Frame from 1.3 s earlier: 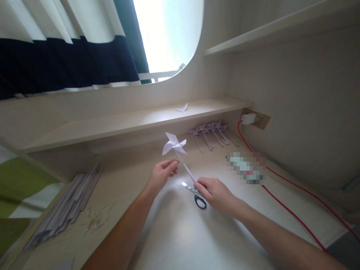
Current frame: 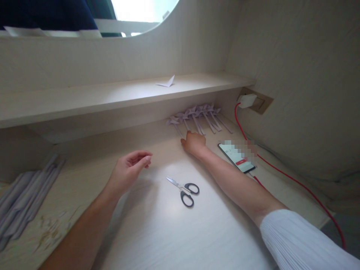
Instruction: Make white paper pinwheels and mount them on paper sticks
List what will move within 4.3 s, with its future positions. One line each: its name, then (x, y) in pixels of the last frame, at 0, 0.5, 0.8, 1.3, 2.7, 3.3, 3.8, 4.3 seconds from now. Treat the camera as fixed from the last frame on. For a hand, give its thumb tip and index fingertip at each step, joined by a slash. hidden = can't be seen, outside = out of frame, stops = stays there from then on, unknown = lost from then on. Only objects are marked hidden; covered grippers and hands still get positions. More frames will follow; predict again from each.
left hand: (153, 157)/(152, 156) (121, 172)/(121, 170) (82, 197)/(85, 191) outside outside outside outside unknown
right hand: (183, 142)/(187, 138) (185, 185)/(190, 185) (189, 195)/(192, 197) (183, 200)/(188, 200) (175, 204)/(183, 198) (175, 202)/(183, 197) (175, 200)/(181, 196) unknown

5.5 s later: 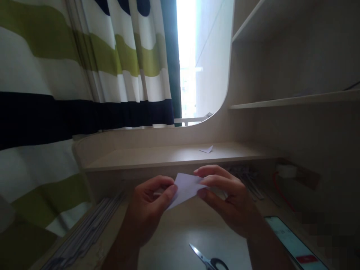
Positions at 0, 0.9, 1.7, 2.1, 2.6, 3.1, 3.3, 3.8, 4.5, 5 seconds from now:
square sheet of white paper: (186, 188) (185, 191) (186, 195) (191, 187) (190, 185) (184, 203) (185, 203) (186, 203) (187, 200) (191, 190)
left hand: (177, 187)/(177, 189) (179, 185)/(180, 190) (184, 189)/(184, 188) (185, 189)/(184, 183) (180, 186)/(182, 188) (182, 192)/(183, 195) (183, 193)/(185, 197) (183, 193)/(185, 198) (184, 193)/(186, 196) (186, 194)/(184, 194)
right hand: (199, 193)/(196, 191) (195, 193)/(200, 195) (191, 190)/(193, 184) (202, 177)/(204, 175) (207, 178)/(208, 178) (195, 194)/(196, 195) (194, 192)/(196, 193) (194, 192)/(195, 192) (193, 192)/(192, 186) (197, 183)/(198, 182)

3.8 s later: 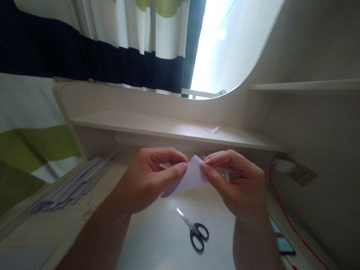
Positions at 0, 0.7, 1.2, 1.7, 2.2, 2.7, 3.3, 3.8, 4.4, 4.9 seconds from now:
square sheet of white paper: (192, 177) (194, 174) (202, 163) (204, 163) (208, 160) (212, 157) (190, 162) (186, 156) (191, 150) (199, 146)
left hand: (191, 165)/(192, 171) (193, 165)/(193, 170) (195, 167)/(192, 167) (192, 163)/(189, 164) (193, 162)/(187, 165) (192, 163)/(186, 160) (167, 139)/(161, 145) (181, 141)/(178, 157) (198, 159)/(198, 163) (198, 164)/(191, 174)
right hand: (203, 167)/(205, 167) (201, 167)/(203, 160) (210, 157)/(212, 157) (214, 156)/(216, 156) (220, 153)/(222, 153) (228, 149)/(227, 151) (202, 164)/(203, 165) (194, 157)/(197, 161) (199, 152)/(200, 160) (206, 146)/(207, 155)

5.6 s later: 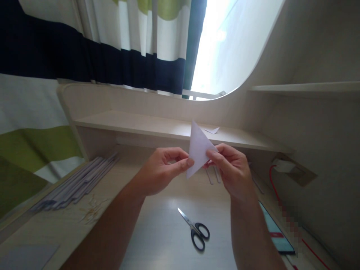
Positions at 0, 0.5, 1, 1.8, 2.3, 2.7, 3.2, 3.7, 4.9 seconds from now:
square sheet of white paper: (199, 149) (193, 154) (190, 159) (187, 173) (195, 157) (200, 152) (205, 147) (200, 148) (203, 160)
left hand: (197, 161)/(194, 168) (193, 157)/(191, 164) (189, 150)/(185, 161) (182, 147)/(180, 156) (195, 154)/(190, 169) (197, 155)/(186, 172) (198, 162)/(185, 178) (195, 157)/(192, 156) (195, 158)/(193, 160)
right hand: (207, 151)/(207, 158) (202, 157)/(201, 166) (199, 161)/(199, 170) (196, 167)/(198, 175) (204, 153)/(204, 161) (209, 148)/(207, 155) (212, 145)/(211, 152) (206, 148)/(205, 152) (199, 159)/(203, 146)

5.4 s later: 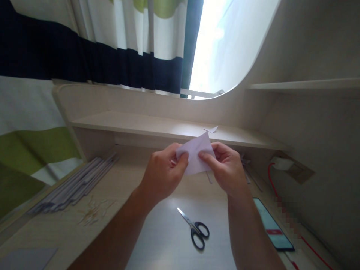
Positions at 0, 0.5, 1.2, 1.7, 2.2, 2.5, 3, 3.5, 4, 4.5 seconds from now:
square sheet of white paper: (196, 154) (194, 158) (192, 168) (194, 172) (199, 158) (198, 153) (202, 149) (192, 150) (201, 145) (194, 150)
left hand: (188, 155)/(189, 159) (191, 155)/(189, 152) (179, 161)/(186, 161) (181, 161)/(190, 160) (195, 164)/(196, 169) (193, 160)/(192, 170) (195, 165)/(190, 174) (190, 154)/(188, 161) (194, 157)/(191, 160) (194, 154)/(190, 157)
right hand: (198, 153)/(202, 155) (198, 158)/(197, 153) (201, 169)/(195, 161) (195, 167)/(191, 162) (203, 152)/(203, 154) (210, 143)/(202, 148) (203, 149)/(205, 148) (195, 161)/(192, 140) (199, 151)/(202, 154) (200, 153)/(195, 146)

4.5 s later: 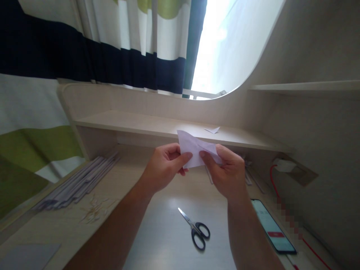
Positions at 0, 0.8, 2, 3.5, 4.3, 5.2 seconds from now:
square sheet of white paper: (196, 150) (191, 157) (196, 161) (189, 171) (184, 173) (189, 167)
left hand: (196, 154)/(192, 157) (185, 148)/(189, 153) (194, 155)/(196, 159) (183, 148)/(178, 150) (184, 149)/(179, 150) (190, 156)/(190, 158)
right hand: (203, 153)/(197, 146) (207, 158)/(193, 151) (196, 166)/(192, 151) (204, 178)/(186, 178) (191, 189)/(188, 186) (195, 166)/(196, 167)

